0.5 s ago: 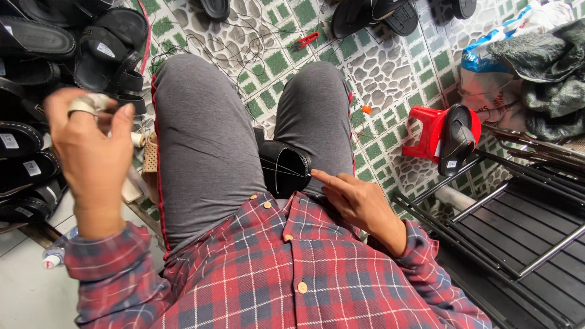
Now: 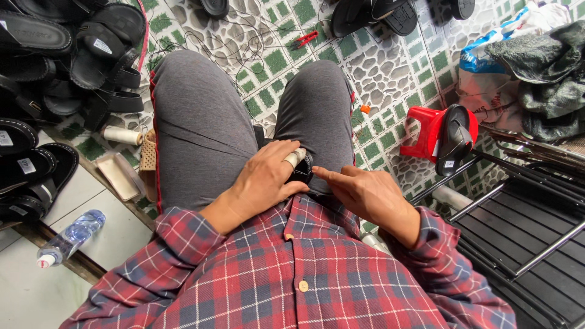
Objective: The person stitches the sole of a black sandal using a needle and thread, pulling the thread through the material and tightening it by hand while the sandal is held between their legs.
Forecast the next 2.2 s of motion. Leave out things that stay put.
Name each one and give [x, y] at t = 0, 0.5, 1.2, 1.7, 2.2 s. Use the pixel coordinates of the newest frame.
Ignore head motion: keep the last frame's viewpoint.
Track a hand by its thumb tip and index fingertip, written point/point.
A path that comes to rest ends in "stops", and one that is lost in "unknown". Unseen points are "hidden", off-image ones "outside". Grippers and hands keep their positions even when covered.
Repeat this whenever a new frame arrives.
stitching awl: [316, 173] [313, 168] [314, 173] [333, 175] [353, 186]
black thread: [219, 149] [215, 143] [215, 159] [216, 158] [222, 166]
left hand: [308, 187]/[296, 158] [310, 179]/[296, 158] [300, 176]/[302, 173] [299, 176]/[301, 159] [298, 191]/[293, 187]
right hand: [335, 185]/[314, 170] [327, 177]/[311, 169] [328, 181]/[313, 172] [357, 189]/[338, 177] [333, 187]/[330, 178]

